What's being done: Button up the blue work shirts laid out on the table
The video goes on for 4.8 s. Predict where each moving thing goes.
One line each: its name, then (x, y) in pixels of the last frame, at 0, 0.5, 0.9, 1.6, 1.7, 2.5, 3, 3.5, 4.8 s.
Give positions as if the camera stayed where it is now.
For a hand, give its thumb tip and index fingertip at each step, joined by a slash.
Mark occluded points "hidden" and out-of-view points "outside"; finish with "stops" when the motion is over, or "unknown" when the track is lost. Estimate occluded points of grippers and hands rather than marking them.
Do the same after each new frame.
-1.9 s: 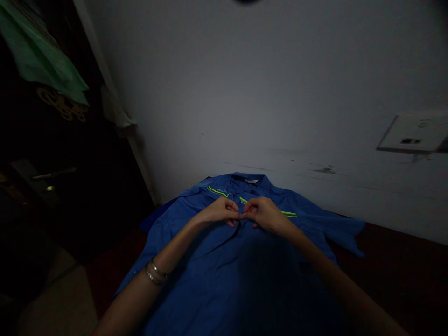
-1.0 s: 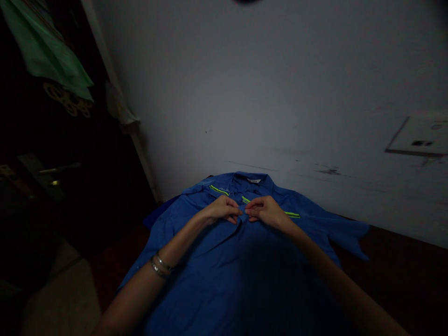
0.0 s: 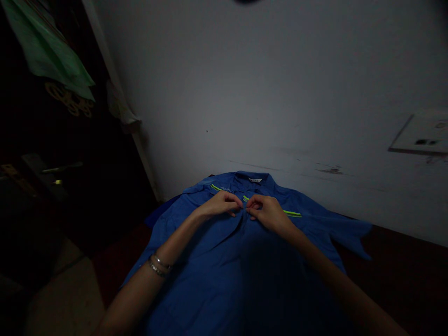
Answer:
light blue short-sleeved work shirt: (238, 261) (238, 262) (238, 260) (237, 260) (238, 260) (238, 261) (240, 258) (246, 245) (236, 241)
left hand: (242, 209)/(245, 210) (244, 208)/(244, 207) (247, 205)/(245, 203) (242, 210)/(242, 203) (243, 210)/(243, 203) (242, 208)/(241, 199) (231, 213)/(236, 215) (245, 176)/(247, 173) (254, 118)/(252, 116)
right hand: (247, 210)/(247, 209) (242, 214)/(243, 208) (247, 215)/(242, 207) (249, 213)/(245, 204) (249, 213)/(245, 204) (256, 206)/(251, 197) (252, 213)/(247, 215) (292, 181)/(286, 184) (271, 125)/(274, 119)

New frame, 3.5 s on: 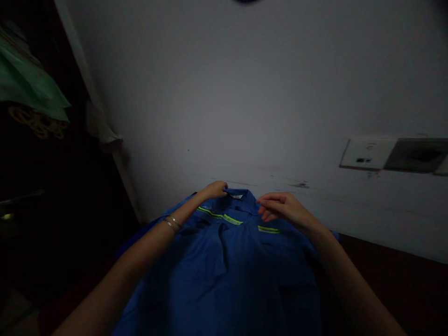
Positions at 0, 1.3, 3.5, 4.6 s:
light blue short-sleeved work shirt: (227, 271) (211, 270) (250, 166) (246, 165)
left hand: (225, 195)/(227, 191) (226, 143)/(225, 140) (185, 51)/(187, 53) unknown
right hand: (260, 202)/(257, 204) (238, 152)/(242, 145) outside outside

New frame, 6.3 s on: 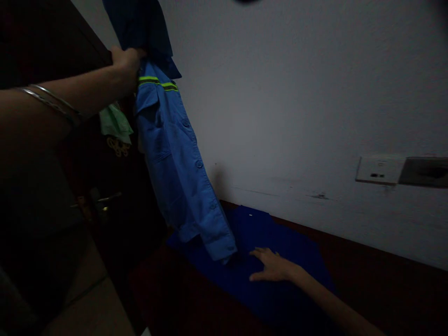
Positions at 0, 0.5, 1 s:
light blue short-sleeved work shirt: (171, 149) (148, 171) (121, 196)
right hand: (254, 280)/(251, 254) (255, 274)/(250, 256) (268, 319)/(257, 281)

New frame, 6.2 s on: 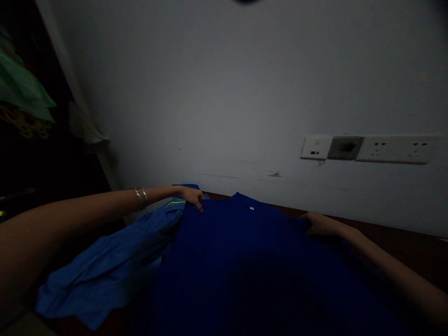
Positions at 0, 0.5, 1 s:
dark royal blue long-sleeved work shirt: (245, 266) (242, 242) (248, 252)
left hand: (202, 213)/(206, 213) (191, 186)/(192, 183) (191, 200)/(191, 198)
right hand: (309, 235)/(297, 229) (288, 207)/(282, 204) (301, 220)/(298, 214)

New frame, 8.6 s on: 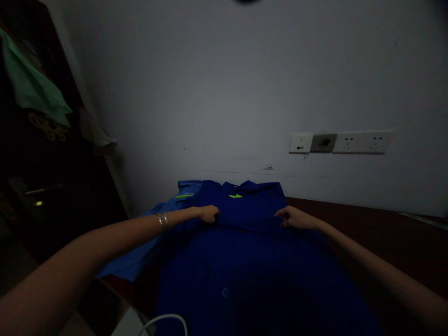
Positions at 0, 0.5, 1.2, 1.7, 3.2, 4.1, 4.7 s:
dark royal blue long-sleeved work shirt: (249, 261) (243, 265) (243, 264) (243, 263) (250, 264) (242, 237) (242, 241)
left hand: (212, 220)/(219, 222) (205, 243)/(209, 241) (184, 232)/(189, 222) (194, 222)/(194, 215) (277, 249)/(278, 247) (244, 172)/(244, 172) (242, 185)/(243, 187)
right hand: (283, 226)/(274, 220) (297, 259)/(289, 262) (299, 267)/(286, 254) (295, 265)/(282, 246) (317, 208)/(322, 194) (244, 179)/(243, 177) (249, 189)/(250, 186)

